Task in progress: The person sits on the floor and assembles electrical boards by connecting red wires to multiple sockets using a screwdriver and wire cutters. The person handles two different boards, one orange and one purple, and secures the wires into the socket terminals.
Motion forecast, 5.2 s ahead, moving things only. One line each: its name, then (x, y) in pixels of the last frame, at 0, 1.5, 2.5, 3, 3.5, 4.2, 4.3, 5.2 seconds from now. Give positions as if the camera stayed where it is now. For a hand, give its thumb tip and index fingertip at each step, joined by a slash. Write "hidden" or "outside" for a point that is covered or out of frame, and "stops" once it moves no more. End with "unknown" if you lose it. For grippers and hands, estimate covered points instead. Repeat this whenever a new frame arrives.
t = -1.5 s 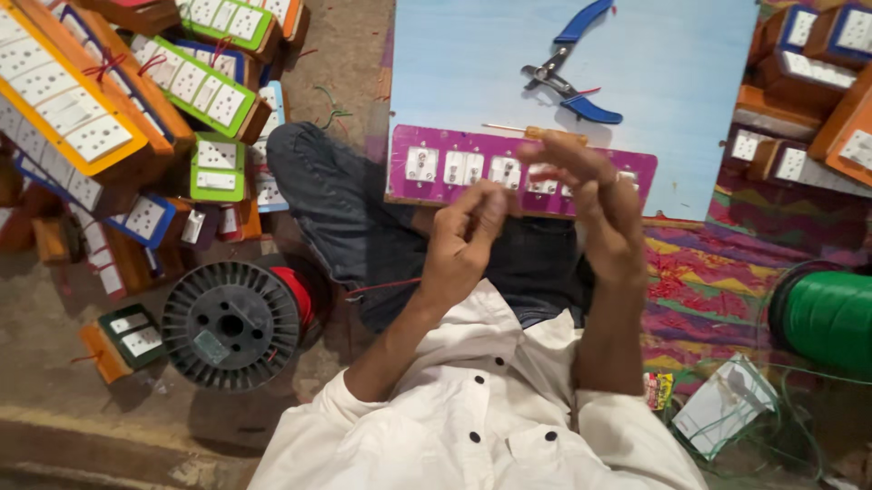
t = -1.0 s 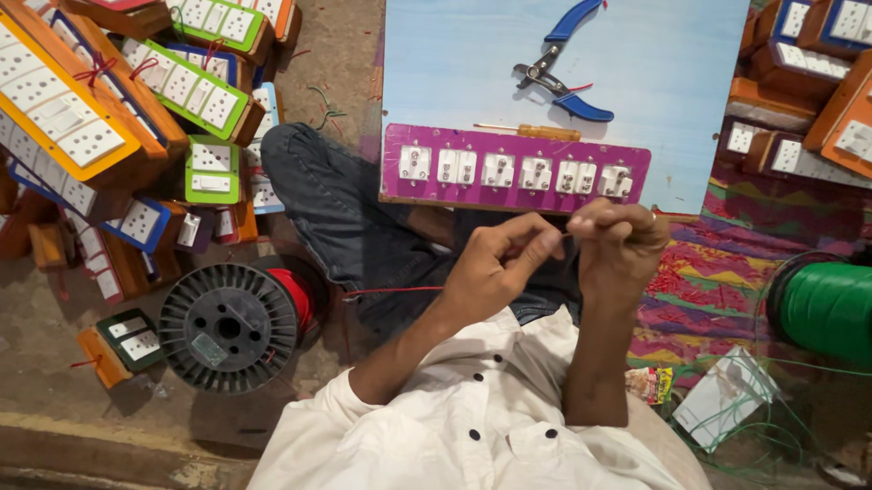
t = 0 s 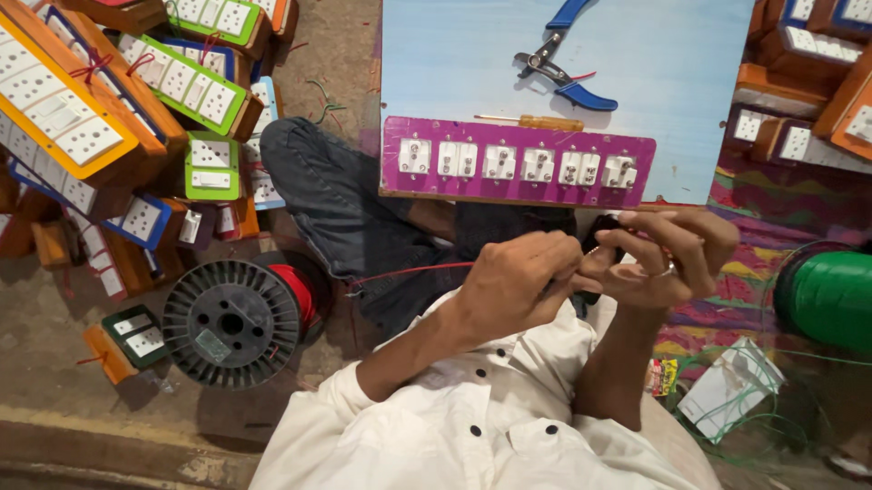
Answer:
yellow-handled screwdriver: (535, 122) (535, 122) (667, 174) (673, 197) (655, 195) hidden hidden (622, 169)
long red wire: (429, 268) (412, 245) (396, 233) (388, 227) (401, 221) (414, 223) (414, 213) (412, 212)
left hand: (587, 281)/(569, 268) (537, 213)/(561, 186) (539, 193)/(539, 177) (505, 182)/(518, 158) (518, 181)/(530, 156) (553, 192)/(561, 169) (550, 193)/(563, 168) (588, 182)/(582, 164)
right hand: (600, 247)/(626, 227) (632, 167)/(646, 187) (621, 170)/(629, 148) (630, 171)/(639, 185) (620, 167)/(626, 180) (614, 175)/(626, 144) (647, 169)/(653, 138) (670, 186)/(674, 157)

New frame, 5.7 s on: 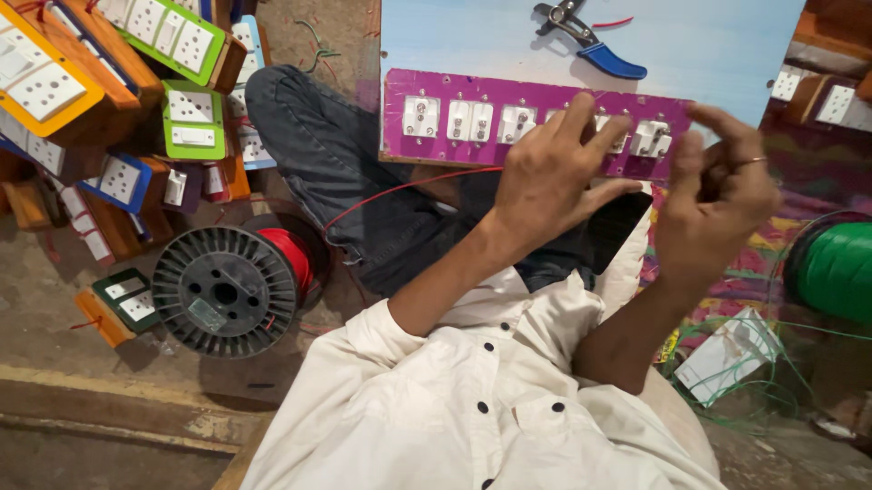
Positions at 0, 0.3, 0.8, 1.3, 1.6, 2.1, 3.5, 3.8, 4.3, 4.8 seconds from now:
yellow-handled screwdriver: (659, 163) (658, 175) (657, 193) (635, 195) (622, 197) hidden hidden (833, 201) (676, 171) (663, 177)
long red wire: (416, 181) (421, 178) (436, 175) (433, 180) (424, 181) (423, 181) (430, 181) (416, 181) stops
left hand: (633, 191)/(622, 120) (625, 165)/(627, 119) (617, 162)/(633, 121) (607, 153)/(634, 113) (603, 154)/(630, 109) (634, 152)/(634, 121) (634, 154)/(646, 97) (630, 154)/(637, 95) (614, 163)/(631, 91) (608, 167)/(626, 96)
right hand: (696, 141)/(703, 119) (640, 153)/(654, 127) (619, 157)/(638, 127) (606, 163)/(625, 135) (607, 157)/(626, 134) (834, 147)/(838, 147) (806, 159)/(804, 152) (803, 155)/(799, 161) (637, 135)/(640, 129) (624, 136)/(636, 138)

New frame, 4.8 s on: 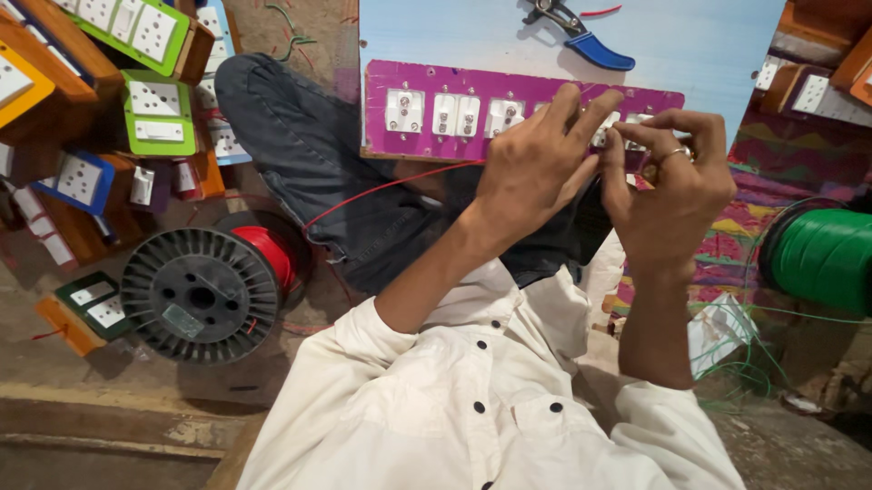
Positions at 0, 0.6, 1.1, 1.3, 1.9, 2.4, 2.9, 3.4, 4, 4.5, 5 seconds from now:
yellow-handled screwdriver: (651, 173) (681, 162) (718, 149) (696, 143) (673, 146) (675, 148) (678, 154) (693, 152) (562, 66) (501, 78) (501, 78)
blue-handled wire cutters: (565, 20) (565, 20) (565, 20) (565, 20) (565, 20) (565, 20) (565, 20) (565, 20) (565, 20) outside (623, 189)
long red wire: (395, 182) (395, 186) (396, 184) (395, 183) (395, 183) (397, 180) (398, 180) (397, 185) (398, 189) (388, 208) (281, 215)
left hand: (595, 162)/(615, 91) (600, 164)/(616, 95) (621, 145)/(618, 117) (619, 142)/(615, 127) (613, 147)/(614, 124) (612, 142)/(619, 121) (615, 144)/(619, 122) (615, 143)/(623, 122) (599, 153)/(598, 117) (591, 188)/(586, 142) (416, 130)/(405, 117)
right hand: (612, 131)/(625, 133) (630, 117)/(652, 132) (738, 153)/(784, 132) (715, 139)/(749, 130) (701, 154)/(719, 113) (686, 130)/(729, 118) (677, 145)/(717, 129) (684, 151)/(710, 114) (596, 48)/(627, 24) (658, 2)/outside (626, 190)/(572, 184)

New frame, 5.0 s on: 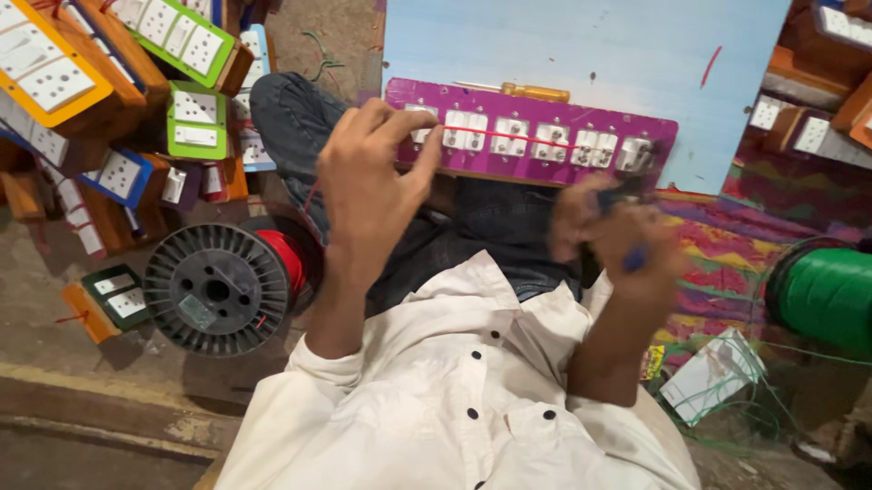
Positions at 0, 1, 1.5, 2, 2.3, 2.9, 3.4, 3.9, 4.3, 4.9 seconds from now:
blue-handled wire cutters: (627, 204) (470, 220) (499, 232) (582, 213) (613, 192) (635, 194) (642, 185) (677, 189) (605, 41) (605, 41)
long red wire: (311, 201) (333, 245) (364, 239) (362, 227) (379, 229) (395, 215) (401, 239) (405, 251) stops
short red wire piece: hidden (524, 163) (529, 157) (537, 161) (543, 158) (632, 143) (625, 145) (597, 122) (615, 124) (641, 128)
left hand: (439, 133)/(430, 121) (454, 179)/(448, 167) (487, 213)/(447, 220) (508, 177)/(498, 160) (581, 157)/(561, 135) (621, 183)/(595, 152) (643, 169)/(587, 155) (643, 160)/(587, 141) (599, 123)/(577, 122) (611, 143)/(585, 140)
right hand: (629, 201)/(579, 195) (442, 234)/(453, 195) (485, 241)/(497, 222) (551, 206)/(577, 190) (594, 199)/(634, 153) (617, 195)/(640, 197) (630, 214)/(616, 195) (648, 208)/(673, 156) (667, 105)/(670, 50) (762, 80)/(745, 74)

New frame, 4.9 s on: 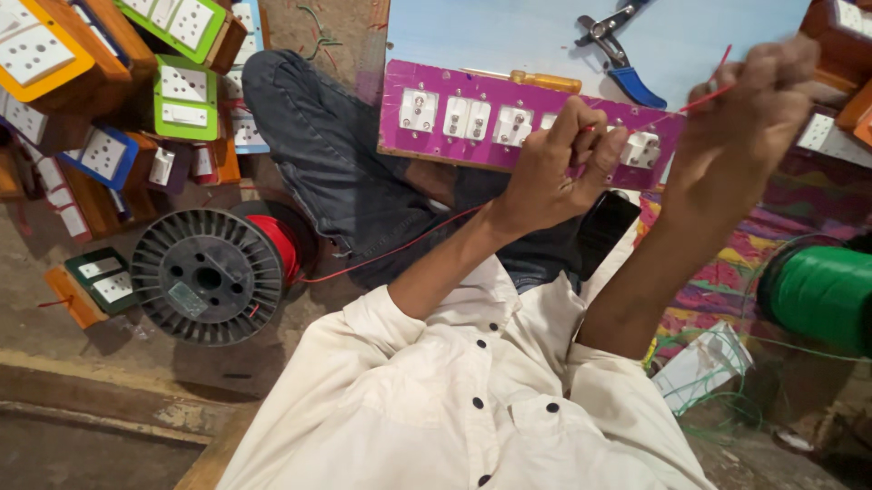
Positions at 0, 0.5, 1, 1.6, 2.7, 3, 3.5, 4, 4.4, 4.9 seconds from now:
yellow-handled screwdriver: (529, 79) (529, 79) (529, 79) (529, 79) (529, 79) (540, 62) (831, 97) (608, 161) (613, 158) (605, 157)
long red wire: (405, 246) (404, 247) (404, 247) (407, 248) (399, 260) (319, 287) (322, 275) (326, 277) (324, 277) (331, 273)
short red wire piece: (651, 124) (658, 138) (628, 138) hidden (620, 154) (564, 138) (564, 138) (561, 141) (541, 135) (536, 138)
left hand: (622, 139)/(595, 135) (632, 147)/(607, 136) (635, 160)/(601, 140) (627, 158)/(592, 144) (618, 153)/(599, 149) (495, 96)/(451, 109) (499, 137)/(470, 108) (501, 121)/(458, 104) (511, 133)/(473, 119) (497, 134)/(486, 121)
right hand: (779, 79)/(761, 72) (751, 104)/(757, 128) (649, 131)/(664, 115) (793, 88)/(808, 69) (770, 93)/(755, 120) (589, 69)/(574, 68) (797, 97)/(781, 76) (560, 148)/(574, 138) (561, 137)/(577, 134) (563, 139)/(576, 131)

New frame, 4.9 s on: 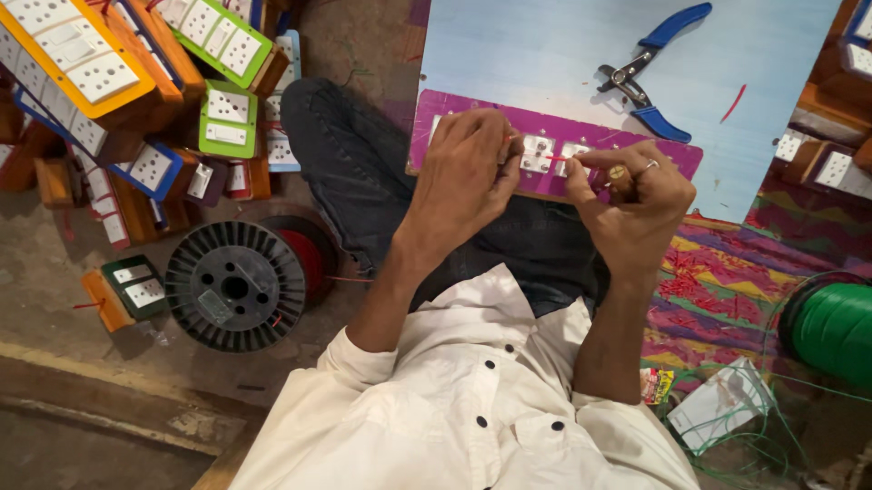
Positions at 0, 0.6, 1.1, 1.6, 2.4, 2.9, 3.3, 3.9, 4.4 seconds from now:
yellow-handled screwdriver: (617, 178) (587, 177) (610, 176) (585, 169) hidden hidden hidden hidden hidden
long red wire: (352, 279) (349, 279) (432, 258) (435, 257) (444, 254) (434, 256) (435, 252) (443, 238) (329, 271)
short red wire piece: (552, 158) (534, 156) (537, 151) (525, 151) hidden hidden hidden hidden hidden
left hand: (515, 154)/(504, 141) (505, 159)/(500, 130) (495, 153)/(488, 131) (493, 156)/(489, 134) (490, 149)/(471, 122) (483, 146)/(463, 130) (478, 148)/(467, 131) (481, 145)/(471, 127) (482, 156)/(466, 137)
right hand: (577, 161)/(589, 153) (553, 162)/(569, 152) (562, 162)/(578, 149) (549, 157)/(563, 139) (498, 142)/(511, 132) (497, 152)/(490, 139) (482, 161)/(486, 142) (503, 137)/(490, 133) (481, 168)/(484, 149)

